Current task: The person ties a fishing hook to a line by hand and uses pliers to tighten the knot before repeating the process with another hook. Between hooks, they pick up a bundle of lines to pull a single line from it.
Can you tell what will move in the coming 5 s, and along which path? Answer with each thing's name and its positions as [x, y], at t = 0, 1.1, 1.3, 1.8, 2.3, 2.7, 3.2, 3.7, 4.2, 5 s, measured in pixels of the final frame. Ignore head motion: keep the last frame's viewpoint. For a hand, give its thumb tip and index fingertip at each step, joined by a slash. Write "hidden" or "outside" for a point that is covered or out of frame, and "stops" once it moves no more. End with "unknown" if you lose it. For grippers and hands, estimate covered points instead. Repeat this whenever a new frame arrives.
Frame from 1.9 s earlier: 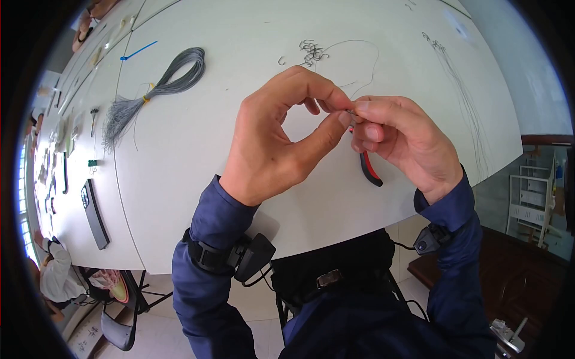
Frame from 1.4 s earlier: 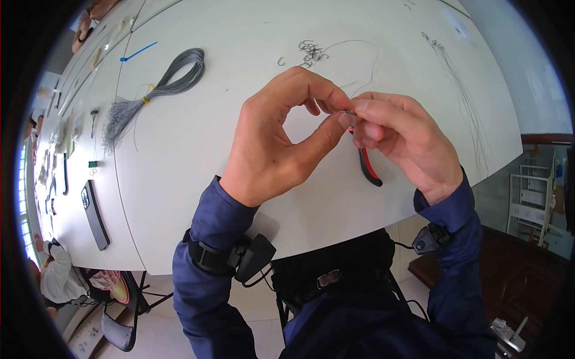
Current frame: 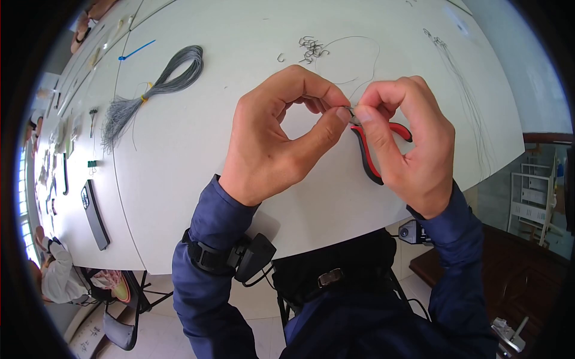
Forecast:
fishing hook with tied line: [352, 112] [355, 118] [352, 112] [355, 115] [473, 108] [509, 191] [417, 74] [436, 40] hidden hidden
left hand: [335, 118]/[334, 106] [340, 124]/[342, 110] [341, 120]/[340, 104] [340, 120]/[338, 110] [343, 110]/[339, 105] [375, 187]/[384, 181] [345, 116]/[347, 118] [310, 101]/[315, 97] [163, 85]/[145, 74] [168, 84]/[149, 74]
right hand: [361, 112]/[368, 105] [363, 105]/[373, 134] [367, 102]/[381, 134] [367, 105]/[365, 132] unknown

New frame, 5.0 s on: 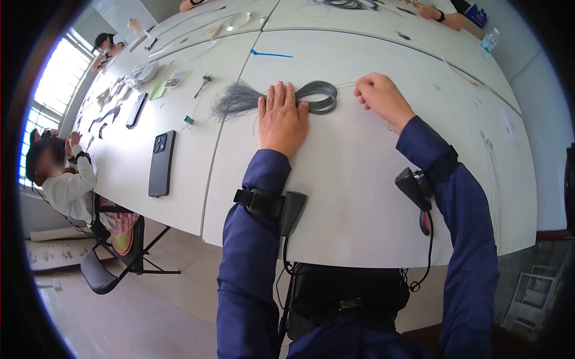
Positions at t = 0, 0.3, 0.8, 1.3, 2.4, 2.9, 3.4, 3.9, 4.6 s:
red and black pliers: [425, 221] [425, 221] [425, 221] [425, 221] [425, 221] [425, 221] [425, 221] [425, 221] [451, 176]
single gray fishing line: [347, 84] [392, 64] [462, 131] [464, 146] [369, 211] [360, 199] [360, 149] [404, 149] [406, 151]
left hand: [305, 102]/[287, 83] [304, 103]/[285, 83] [357, 102]/[357, 84] [419, 115]/[411, 120] [367, 160]/[372, 160] [310, 159]/[315, 164] [157, 79]/[163, 78] [352, 179]/[349, 182] [281, 93]/[298, 89]
right hand: [356, 82]/[357, 90] [449, 51]/[436, 49] [480, 94]/[475, 94] [467, 125]/[465, 131] [390, 165]/[386, 174] [450, 137]/[438, 142] [527, 148]/[516, 140] [478, 195]/[472, 193] [449, 177]/[456, 169]

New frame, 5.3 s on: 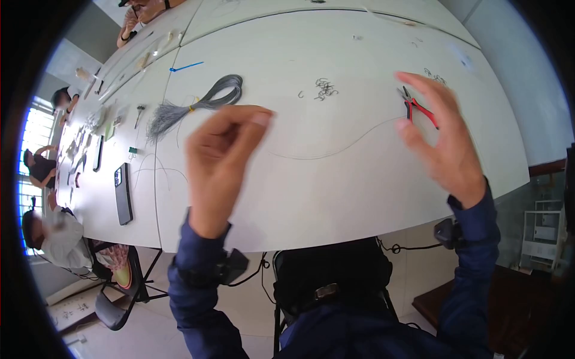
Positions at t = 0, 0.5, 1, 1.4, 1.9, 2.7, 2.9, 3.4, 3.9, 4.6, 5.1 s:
single gray fishing line: [328, 156] [348, 139] [358, 153] [354, 155] [353, 152] [352, 153] [351, 154] [350, 155] [350, 156] [349, 152] [347, 153]
small dark fishing hook: [301, 94] [301, 94] [301, 94] [304, 92] [314, 91] [333, 90] [332, 88] [331, 90] [333, 89] [331, 98] [332, 99]
left hand: [262, 121]/[266, 115] [294, 95]/[295, 100] [301, 92]/[296, 92] [300, 96]/[296, 93] [297, 93]/[295, 91] [325, 90]/[332, 90] [323, 89]/[330, 90] [320, 86]/[330, 91] [322, 85]/[331, 92] [327, 93]/[328, 104] [328, 96]/[330, 110]
right hand: [402, 125]/[403, 79] [334, 112]/[330, 114] [346, 94]/[341, 103] [346, 95]/[341, 102] [344, 85]/[338, 94] [336, 86]/[331, 94] [337, 87]/[332, 97] [336, 92]/[332, 102] [335, 94]/[331, 105] [338, 92]/[334, 88] [337, 98]/[334, 96]

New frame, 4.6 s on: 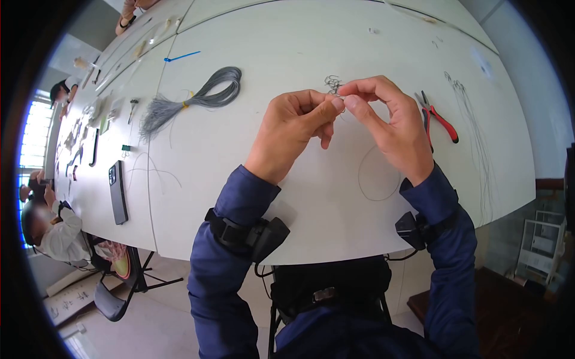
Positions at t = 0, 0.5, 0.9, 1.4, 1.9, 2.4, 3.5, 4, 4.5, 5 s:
single gray fishing line: [359, 171] [356, 172] [357, 171] [334, 123] [333, 132] [359, 164] [346, 157] stops
small dark fishing hook: [342, 104] [344, 107] [343, 104] [346, 115] [349, 129] [352, 146] [333, 123] stops
left hand: [339, 99]/[339, 112] [340, 104]/[340, 119] [337, 107]/[341, 116] [236, 126]/[240, 136] [188, 164]/[190, 167] [343, 150]/[344, 143] [324, 127]/[320, 122] stops
right hand: [352, 99]/[347, 94] [350, 106]/[347, 102] [350, 104]/[347, 92] [430, 105]/[423, 107] [499, 88]/[483, 73] [391, 111]/[378, 104] [347, 117]/[349, 123] [346, 125]/[350, 129] [341, 119]/[343, 125] [341, 121]/[343, 126]

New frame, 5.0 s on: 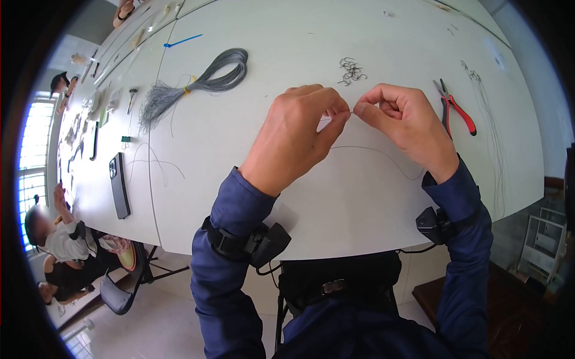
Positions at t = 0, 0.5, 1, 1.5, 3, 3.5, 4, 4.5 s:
single gray fishing line: [368, 149] [369, 151] [369, 152] [368, 151] [370, 154] [355, 154] [378, 153] [358, 156]
small dark fishing hook: [351, 113] [349, 111] [350, 111] [349, 109] [355, 111] [339, 95] [362, 116] [350, 86]
left hand: [342, 115]/[341, 110] [344, 115]/[342, 108] [343, 115]/[343, 107] [339, 112]/[337, 107] [345, 114]/[342, 112] [331, 101]/[329, 99] [350, 124]/[351, 116] [344, 94]/[339, 91]
right hand: [360, 108]/[362, 113] [357, 109]/[359, 113] [359, 109]/[359, 113] [359, 103]/[355, 105] [363, 101]/[358, 106] [358, 110]/[360, 104] [360, 100]/[362, 104] [356, 101]/[359, 95]

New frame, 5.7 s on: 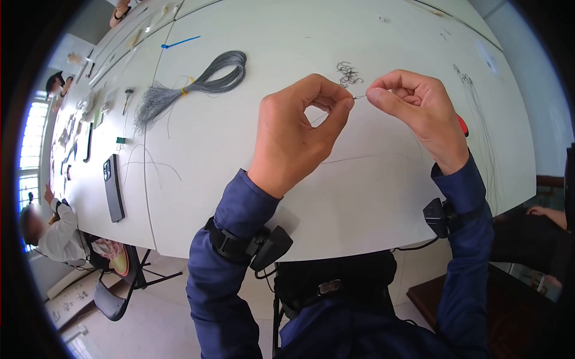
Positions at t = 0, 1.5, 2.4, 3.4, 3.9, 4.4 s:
single gray fishing line: [368, 156] [351, 158] [361, 166] [359, 163] [370, 165] [365, 164]
small dark fishing hook: [355, 98] [348, 87] [356, 97] [353, 95] [363, 108] [347, 91]
left hand: [345, 104]/[340, 102] [338, 92]/[335, 87] [347, 100]/[342, 99] [343, 100]/[339, 100] [352, 113]/[348, 111] [342, 99]/[335, 95]
right hand: [371, 93]/[368, 93] [354, 113]/[359, 109] [357, 112]/[358, 112] [360, 117]/[364, 114] [358, 94]/[357, 101] [357, 101]/[347, 103]

